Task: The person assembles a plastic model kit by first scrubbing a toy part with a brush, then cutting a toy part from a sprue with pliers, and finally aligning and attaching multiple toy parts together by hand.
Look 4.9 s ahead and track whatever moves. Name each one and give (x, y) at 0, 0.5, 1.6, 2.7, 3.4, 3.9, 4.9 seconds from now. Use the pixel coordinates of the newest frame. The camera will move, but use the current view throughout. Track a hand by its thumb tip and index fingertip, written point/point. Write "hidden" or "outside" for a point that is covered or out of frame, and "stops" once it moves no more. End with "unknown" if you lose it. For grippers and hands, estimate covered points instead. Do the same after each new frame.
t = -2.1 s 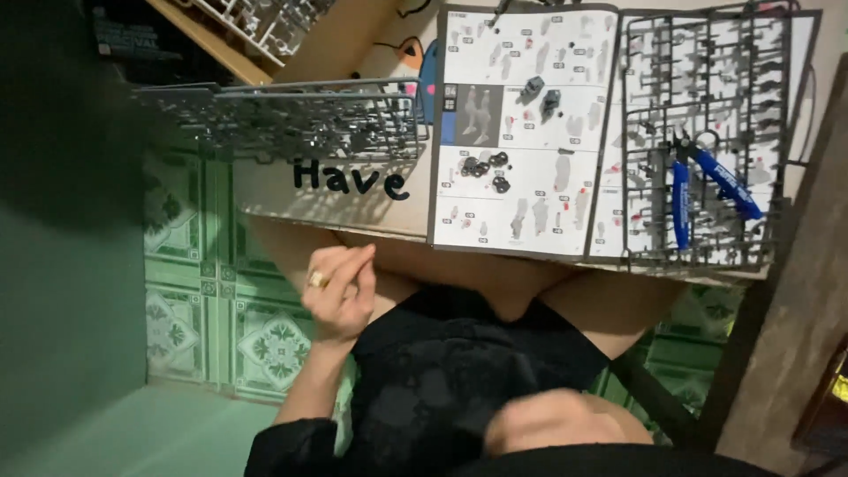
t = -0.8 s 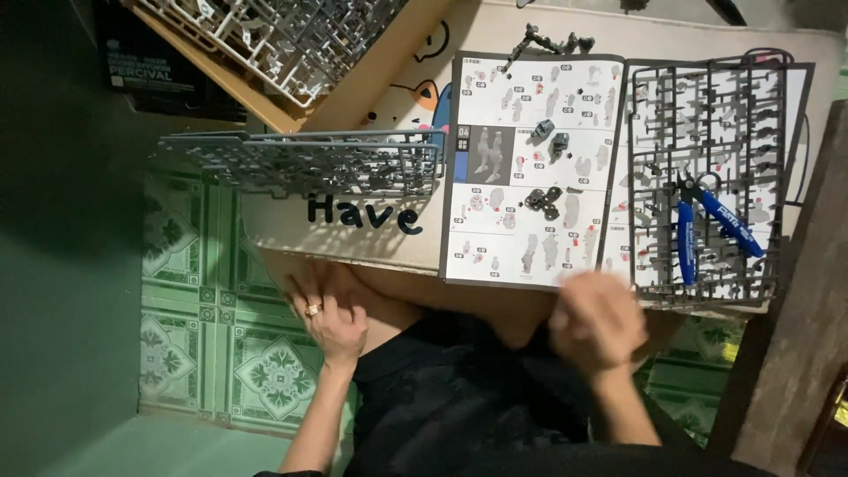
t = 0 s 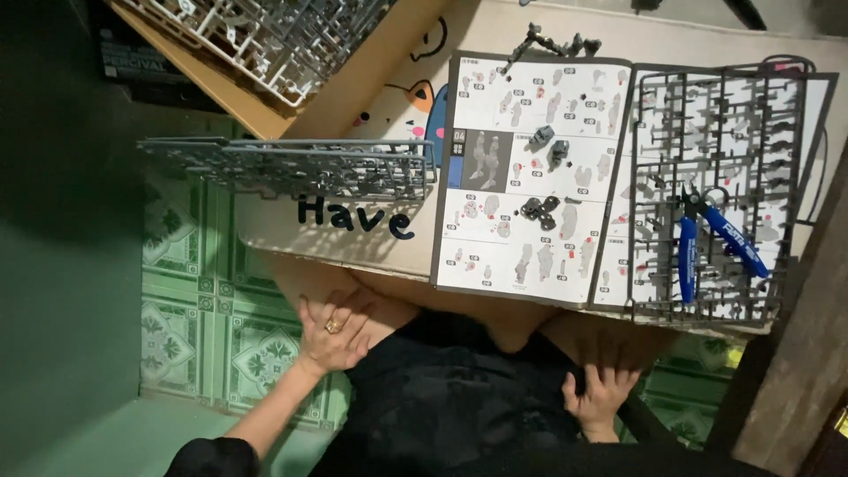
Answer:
blue-gray model foot piece: (558, 154) (558, 154) (569, 174) (568, 267) (563, 271) stops
small black joint plate: (530, 208) (530, 208) (530, 208) (536, 225) (498, 252) (452, 258) (455, 257)
left hand: (368, 337)/(365, 315) (369, 335)/(363, 315) (361, 335)/(359, 317) (521, 255)/(532, 236) (485, 281)/(493, 259) (442, 288)/(448, 267) (436, 285)/(440, 273)
right hand: (568, 372)/(584, 350) (574, 366)/(587, 352) (556, 196)/(572, 174) (562, 284)/(575, 262) (558, 287)/(570, 266) stops

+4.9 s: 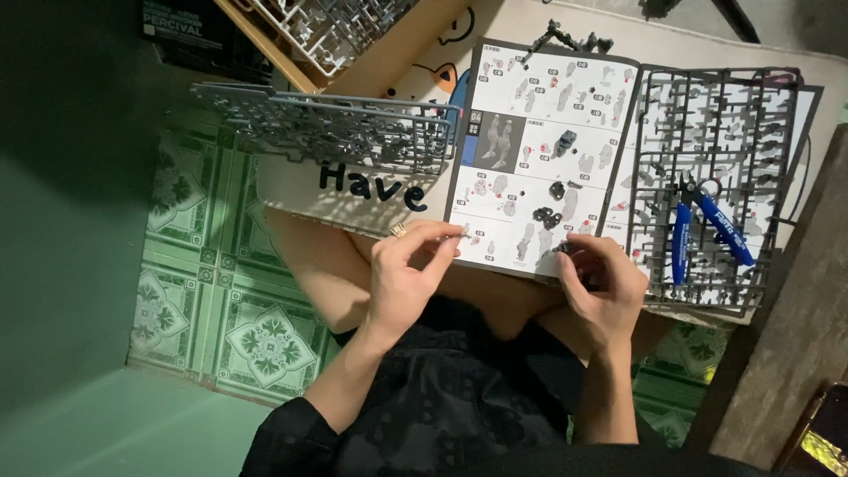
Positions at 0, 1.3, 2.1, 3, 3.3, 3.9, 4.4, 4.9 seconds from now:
small black joint plate: (462, 233) (453, 224) (466, 210) (463, 204) (463, 207) (466, 209) (518, 197) (517, 195)
small black joint plate: (542, 215) (542, 215) (542, 215) (542, 215) (542, 215) (542, 215) (542, 215) (501, 214)
left hand: (451, 241)/(457, 229) (445, 229)/(442, 216) (460, 218)/(458, 201) (457, 215)/(456, 195) (457, 218)/(458, 198) (464, 219)/(466, 201) (512, 207)/(525, 186) (554, 226)/(568, 204)

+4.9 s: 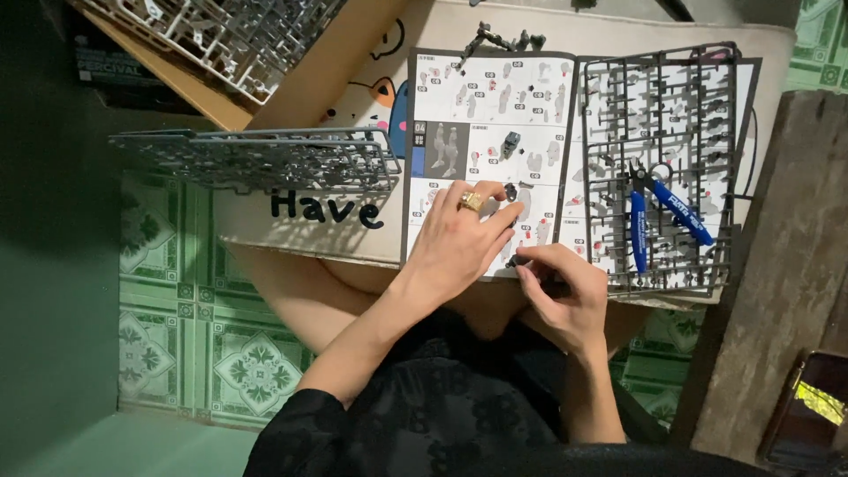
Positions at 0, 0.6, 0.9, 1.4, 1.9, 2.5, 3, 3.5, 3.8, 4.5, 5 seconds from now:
small black joint plate: (456, 224) (407, 230) (411, 243) (408, 248) (412, 259) (405, 257) (403, 247) (401, 239) (404, 246) (399, 244) (429, 266)
left hand: (507, 232)/(518, 208) (406, 243)/(400, 216) (405, 255)/(399, 230) (409, 257)/(394, 244) (417, 266)/(391, 257) (409, 254)/(389, 252) (407, 251)/(398, 236) (410, 242)/(400, 225) (418, 249)/(396, 231) (392, 235)/(394, 226) (383, 259)/(380, 251)

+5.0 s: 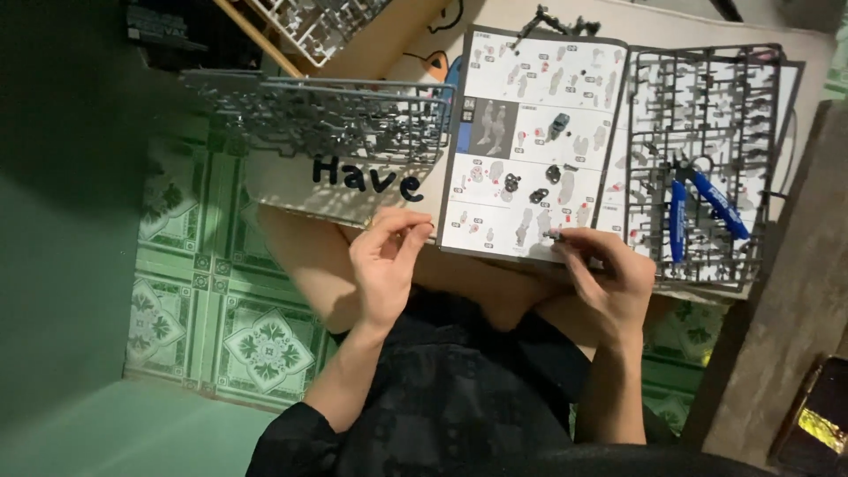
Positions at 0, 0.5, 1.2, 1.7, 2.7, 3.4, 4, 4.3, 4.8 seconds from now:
blue-gray model foot piece: (555, 236) (515, 267) (501, 272) (499, 273) (502, 280) (498, 265) (510, 275) (502, 279) (510, 288)
small black joint plate: (469, 236) (498, 263) (491, 274) (489, 274) (491, 282) (486, 267) (482, 273) (492, 280) (494, 291)
left hand: (428, 226)/(426, 217) (485, 268)/(488, 253) (479, 279)/(487, 265) (481, 283)/(488, 268) (484, 292)/(485, 275) (480, 284)/(486, 255) (481, 288)/(483, 261) (477, 288)/(481, 272) (480, 292)/(484, 288)
right hand: (562, 246)/(568, 230) (531, 274)/(533, 256) (515, 279)/(517, 262) (512, 277)/(512, 260) (511, 287)/(515, 269) (511, 271)/(513, 254) (522, 281)/(525, 262) (517, 287)/(518, 268) (519, 295)/(523, 282)

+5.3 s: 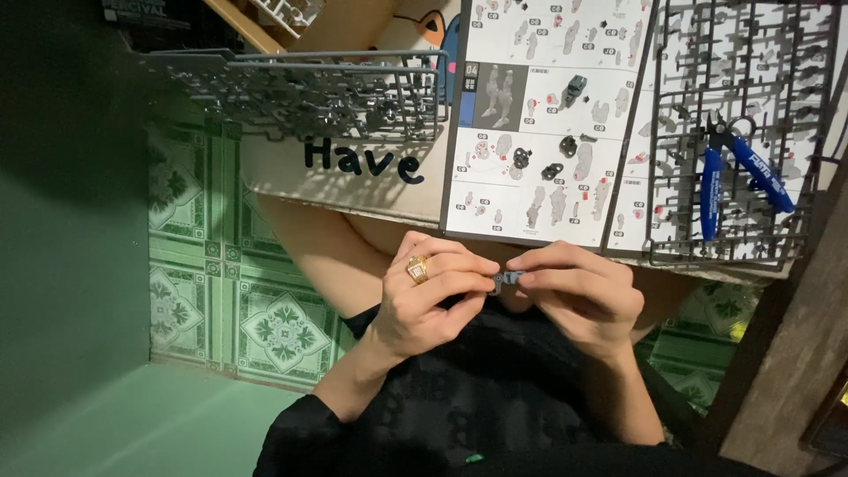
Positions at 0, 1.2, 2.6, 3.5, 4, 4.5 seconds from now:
blue-gray model foot piece: (511, 278) (498, 260) (471, 232) (479, 221) (508, 232) (509, 230)
small black joint plate: (497, 284) (484, 263) (456, 238) (465, 228) (492, 237) (492, 235)
small black joint plate: (567, 146) (567, 146) (565, 144) (541, 200) (529, 251) (532, 245)
left hand: (482, 286)/(484, 283) (480, 275)/(484, 251) (457, 249)/(459, 231) (466, 241)/(466, 220) (492, 250)/(492, 228) (493, 246)/(494, 227)
right hand: (523, 286)/(527, 273) (508, 267)/(509, 246) (551, 174)/(563, 153) (541, 205)/(552, 189) (541, 257)/(537, 245) (542, 258)/(538, 237)

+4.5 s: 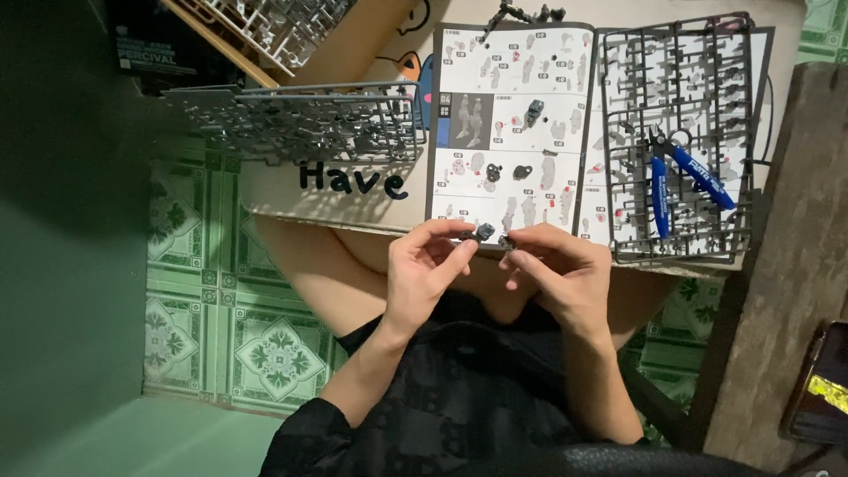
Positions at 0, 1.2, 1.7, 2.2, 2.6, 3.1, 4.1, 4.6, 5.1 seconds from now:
blue-gray model foot piece: (485, 231) (501, 226) (497, 224) (500, 231) (497, 233) (499, 237) (498, 243) (497, 242) (504, 273)
small black joint plate: (470, 236) (488, 236) (485, 231) (491, 238) (489, 238) (489, 245) (489, 250) (484, 250) (492, 280)
small black joint plate: (506, 242) (492, 239) (488, 230) (494, 238) (492, 237) (492, 245) (491, 249) (486, 251) (495, 280)
left hand: (471, 246)/(472, 229) (482, 246)/(492, 225) (479, 241)/(486, 224) (480, 240)/(486, 228) (477, 242)/(481, 229) (483, 252)/(481, 234) (476, 254)/(482, 242) (470, 256)/(473, 248) (477, 286)/(472, 279)
right hand: (517, 255)/(512, 236) (507, 242)/(506, 239) (497, 242)/(506, 222) (510, 237)/(508, 216) (506, 239)/(506, 216) (508, 243)/(506, 221) (508, 246)/(505, 221) (505, 247)/(503, 225) (521, 276)/(517, 257)

